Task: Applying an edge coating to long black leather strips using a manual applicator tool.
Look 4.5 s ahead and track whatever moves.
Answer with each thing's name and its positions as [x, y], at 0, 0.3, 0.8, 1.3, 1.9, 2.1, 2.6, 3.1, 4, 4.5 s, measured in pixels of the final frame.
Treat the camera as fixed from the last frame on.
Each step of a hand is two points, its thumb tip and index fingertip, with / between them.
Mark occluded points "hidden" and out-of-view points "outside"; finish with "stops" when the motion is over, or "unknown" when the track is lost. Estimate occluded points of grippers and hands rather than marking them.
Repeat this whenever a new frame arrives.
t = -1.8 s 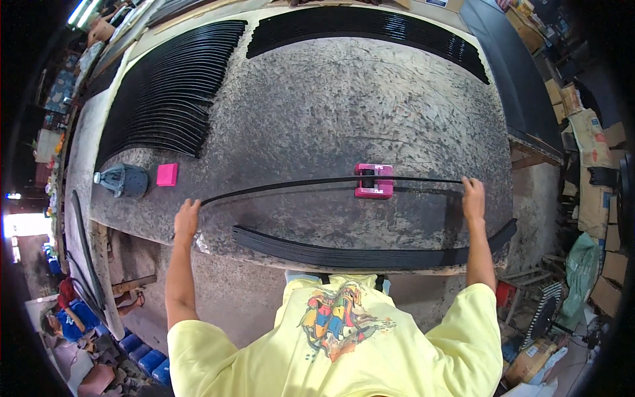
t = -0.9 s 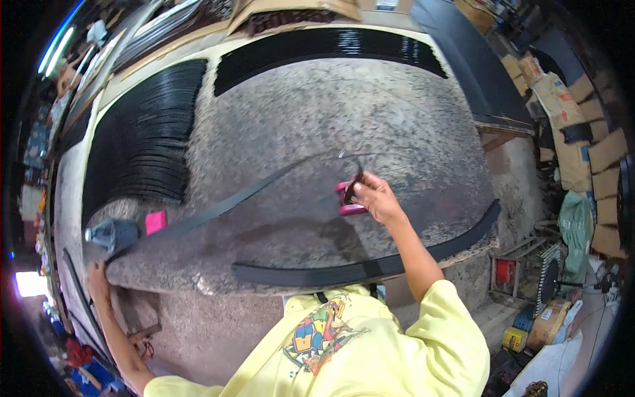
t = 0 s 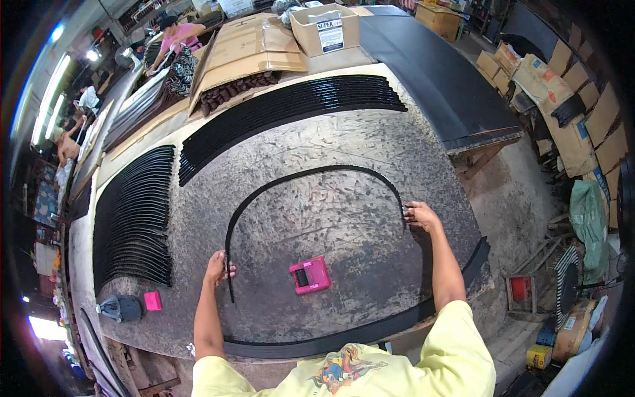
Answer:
long black leather strip: [306, 172] [303, 170] [288, 150] [289, 125] [305, 119] [306, 118] [310, 117] [294, 119] [257, 135] [268, 129]
left hand: [222, 251]/[227, 251] [230, 250]/[218, 241] [281, 179]/[276, 165] unknown
right hand: [407, 209]/[404, 205] [389, 194]/[396, 182] [323, 165]/[327, 149] [318, 136]/[325, 123] [372, 127]/[382, 119] [385, 124]/[395, 119] [397, 117]/[415, 112] [330, 135]/[337, 124] [276, 146]/[278, 135] [296, 141]/[300, 129]

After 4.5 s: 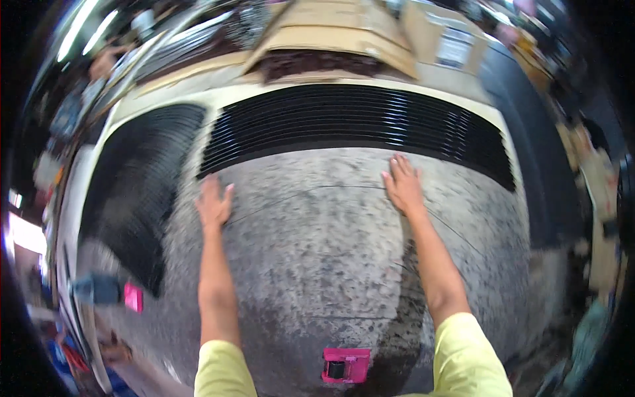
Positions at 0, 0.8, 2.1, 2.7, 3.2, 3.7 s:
long black leather strip: [355, 144] [369, 138] stops
long black leather strip: hidden hidden [417, 375] [456, 359] [427, 356] [412, 360]
left hand: [232, 187]/[214, 175] [261, 293]/[246, 275] [289, 387]/[285, 383] [346, 356]/[349, 346] [258, 349]/[266, 344] [314, 358]/[315, 353]
right hand: [385, 174]/[394, 159] [419, 275]/[434, 258] [457, 352]/[465, 346] [378, 360]/[368, 351] [361, 361]/[351, 351] [361, 362]/[353, 352]

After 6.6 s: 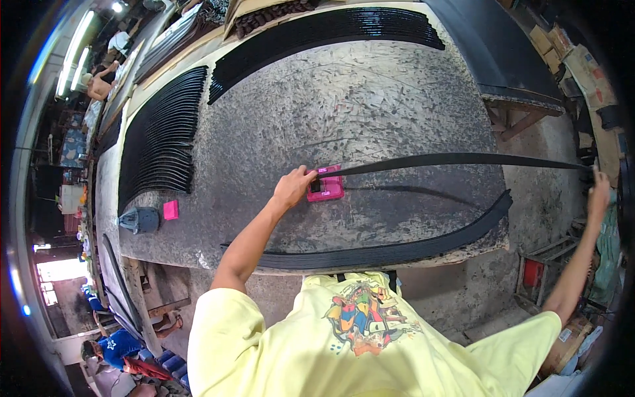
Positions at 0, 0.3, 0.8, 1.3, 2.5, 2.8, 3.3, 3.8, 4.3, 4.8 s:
long black leather strip: [456, 158] [370, 170] [286, 194] [209, 219] [331, 81] [320, 87] [313, 90] [307, 53] [323, 47] [327, 46]
left hand: [304, 184]/[305, 178] [251, 207]/[256, 199] [194, 244]/[196, 237] [131, 273]/[130, 266] [229, 131]/[230, 129] [238, 163]/[243, 163] [290, 132]/[287, 121] [304, 79]/[299, 68] [302, 76]/[295, 66] [298, 77]/[292, 66]
right hand: [589, 177]/[588, 150] [525, 178]/[523, 156] [433, 169]/[424, 157] [302, 194]/[292, 185] [413, 129]/[412, 122] [419, 141]/[418, 140] [369, 115]/[373, 106] [346, 67]/[352, 57] [373, 61]/[380, 53] [416, 61]/[426, 58]

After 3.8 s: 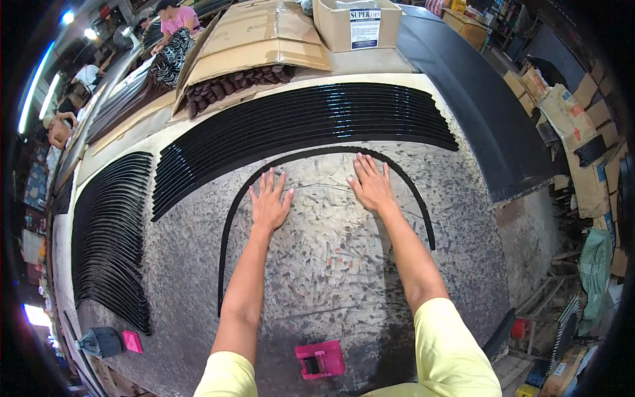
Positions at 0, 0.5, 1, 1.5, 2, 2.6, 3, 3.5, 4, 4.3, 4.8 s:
long black leather strip: [298, 155] [322, 147] [332, 145] [352, 148] [335, 146] [273, 159] [252, 162] [241, 171] [288, 163] stops
left hand: [292, 194]/[284, 173] [289, 188]/[280, 169] [284, 188]/[274, 170] [276, 187]/[266, 172] [267, 226]/[250, 214] [245, 212]/[231, 197] [219, 213]/[207, 198] [189, 225]/[177, 214] [212, 284]/[197, 271] [243, 360]/[231, 345] [243, 393]/[238, 389]
right hand: [350, 179]/[357, 161] [384, 170]/[391, 155] [433, 166]/[443, 158] [453, 158]/[471, 156] [434, 164]/[453, 160] [276, 186]/[274, 172] [279, 182]/[278, 165] [278, 184]/[279, 167] [337, 260]/[343, 239] [388, 338]/[399, 319] [383, 380]/[386, 377]

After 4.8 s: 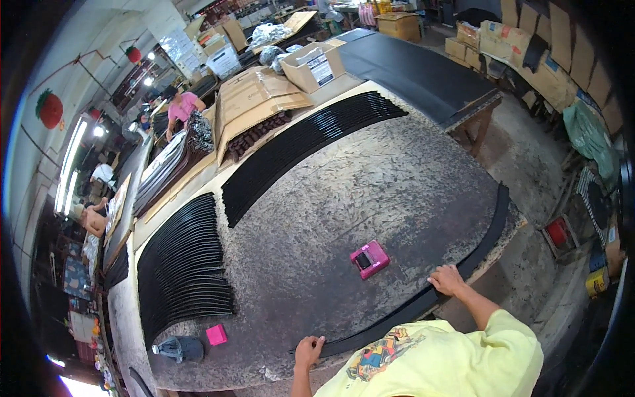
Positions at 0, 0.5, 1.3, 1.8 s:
long black leather strip: [422, 301] [416, 257] [441, 216] [415, 227]
left hand: [322, 338]/[317, 341] [318, 334]/[313, 336] [367, 259]/[367, 254] [313, 293]/[315, 288]
right hand: [430, 279]/[433, 280] [432, 232]/[438, 231] [389, 249]/[378, 245] [380, 257]/[367, 252]

